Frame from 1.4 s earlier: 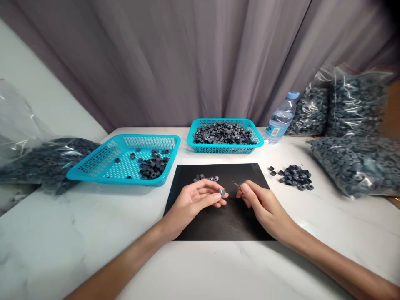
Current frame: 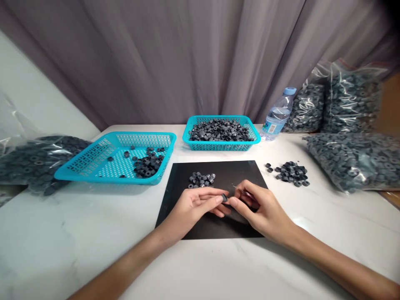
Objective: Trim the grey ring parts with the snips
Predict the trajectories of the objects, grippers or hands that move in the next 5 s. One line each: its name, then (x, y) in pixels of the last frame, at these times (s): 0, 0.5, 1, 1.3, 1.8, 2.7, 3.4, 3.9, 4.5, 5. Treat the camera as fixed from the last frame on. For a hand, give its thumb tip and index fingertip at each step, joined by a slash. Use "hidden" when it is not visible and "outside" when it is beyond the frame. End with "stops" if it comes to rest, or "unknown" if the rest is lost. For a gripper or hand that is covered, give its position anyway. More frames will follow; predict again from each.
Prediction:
small metal snips: (241, 192) (240, 192) (240, 195) (240, 200) (243, 187) (243, 189) (241, 190) (241, 193) (240, 197) (243, 199)
left hand: (226, 199)/(230, 196) (223, 198)/(227, 196) (226, 201)/(231, 198) (226, 202)/(230, 199) (222, 195)/(228, 192) (221, 191)/(229, 196) (226, 201)/(231, 197) (229, 205)/(225, 198) (230, 208)/(228, 198) (229, 204)/(230, 197)
right hand: (230, 199)/(238, 204) (231, 195)/(237, 201) (228, 204)/(230, 201) (229, 200)/(230, 203) (235, 187)/(234, 192) (235, 190)/(230, 191) (233, 191)/(230, 194) (230, 194)/(230, 197) (229, 200)/(231, 205) (231, 199)/(234, 203)

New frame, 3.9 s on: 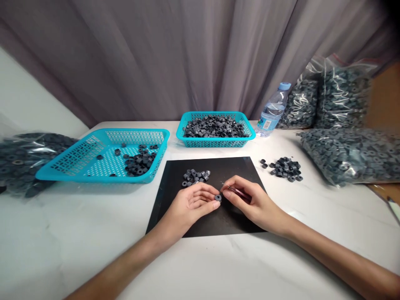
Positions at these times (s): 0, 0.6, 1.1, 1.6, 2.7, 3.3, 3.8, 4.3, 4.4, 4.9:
small metal snips: (234, 190) (233, 194) (237, 197) (235, 191) (228, 190) (225, 193) (224, 193) (224, 195) stops
left hand: (223, 203)/(219, 196) (224, 205)/(222, 196) (222, 202)/(224, 195) (219, 197)/(223, 193) (216, 193)/(221, 187) (216, 194)/(223, 188) (218, 196)/(223, 189) (215, 195)/(222, 193) (215, 194)/(223, 194) (214, 197)/(221, 202)
right hand: (224, 192)/(223, 194) (222, 198)/(225, 202) (225, 197)/(228, 200) (232, 191)/(229, 197) (231, 195)/(224, 180) (230, 198)/(221, 184) (229, 196)/(220, 182) (228, 197)/(220, 184) stops

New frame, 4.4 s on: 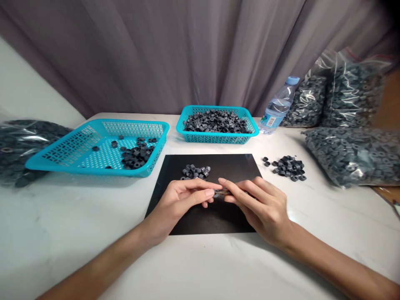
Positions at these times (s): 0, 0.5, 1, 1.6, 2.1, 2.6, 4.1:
small metal snips: (224, 193) (223, 194) (223, 194) (225, 194) (225, 194) (225, 195) (236, 172)
left hand: (215, 191)/(223, 191) (213, 194)/(221, 199) (214, 194)/(224, 193) (214, 192)/(223, 189) (215, 193)/(224, 192) (215, 192)/(223, 197) (213, 189)/(215, 186)
right hand: (229, 195)/(220, 181) (229, 196)/(222, 183) (230, 197)/(222, 185) (232, 197)/(222, 182) (231, 197)/(220, 183) (231, 198)/(220, 183) (243, 178)/(230, 167)

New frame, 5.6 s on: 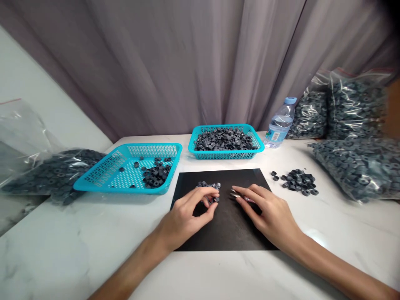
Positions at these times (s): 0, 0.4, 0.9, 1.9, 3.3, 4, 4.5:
small metal snips: (239, 195) (239, 196) (238, 197) (238, 197) (251, 220) (253, 224) (245, 200)
grey ring part: hidden (195, 197) (197, 195) (200, 192) (233, 213) (233, 215) (229, 207)
left hand: (213, 205)/(220, 194) (150, 164)/(155, 156) (191, 199)/(196, 195) (199, 194)/(201, 192) (234, 207)/(235, 221) (235, 208)/(236, 223) (229, 201)/(226, 210)
right hand: (241, 199)/(233, 189) (240, 200)/(234, 191) (240, 200)/(234, 192) (240, 200)/(234, 193) (248, 218)/(236, 206) (246, 222)/(238, 210) (248, 206)/(236, 194)

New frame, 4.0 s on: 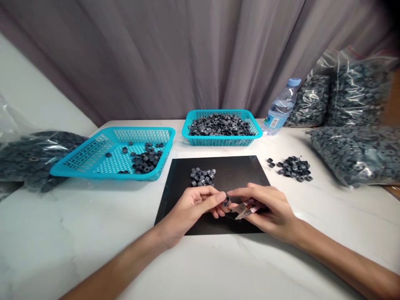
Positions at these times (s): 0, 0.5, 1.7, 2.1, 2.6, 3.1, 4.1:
small metal snips: (246, 209) (238, 186) (233, 185) (231, 189) (229, 189) stops
grey ring part: (226, 201) (222, 193) (220, 186) stops
left hand: (228, 194)/(229, 209) (222, 187)/(219, 197) (222, 188)/(216, 185) (223, 190)/(215, 186) (223, 193)/(214, 188) (224, 196)/(217, 190) (224, 196)/(217, 191)
right hand: (238, 208)/(231, 196) (242, 192)/(230, 180) (239, 190)/(227, 178) (239, 195)/(226, 183) (237, 196)/(225, 180) (237, 198)/(225, 181) (237, 197)/(224, 184)

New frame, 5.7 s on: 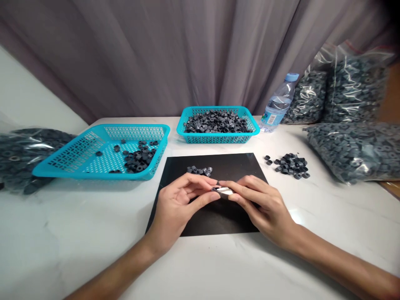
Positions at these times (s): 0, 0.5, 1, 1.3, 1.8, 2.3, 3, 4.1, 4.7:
small metal snips: (225, 191) (225, 190) (226, 190) (225, 190) (225, 190) (242, 187) (237, 191) (240, 192) (241, 193)
grey ring part: (216, 188) (216, 189) (216, 189) (215, 188) (215, 190) (219, 192) (223, 197) stops
left hand: (219, 195)/(211, 191) (220, 196)/(213, 192) (219, 194)/(212, 191) (219, 194)/(211, 191) (220, 196)/(212, 192) (221, 198)/(215, 194) (226, 204)/(222, 199) (226, 202)/(222, 200) (225, 200)/(222, 198)
right hand: (234, 197)/(220, 183) (233, 197)/(220, 184) (235, 197)/(222, 185) (233, 197)/(221, 183) (233, 197)/(221, 183) (231, 197)/(228, 193) (228, 197)/(228, 203) stops

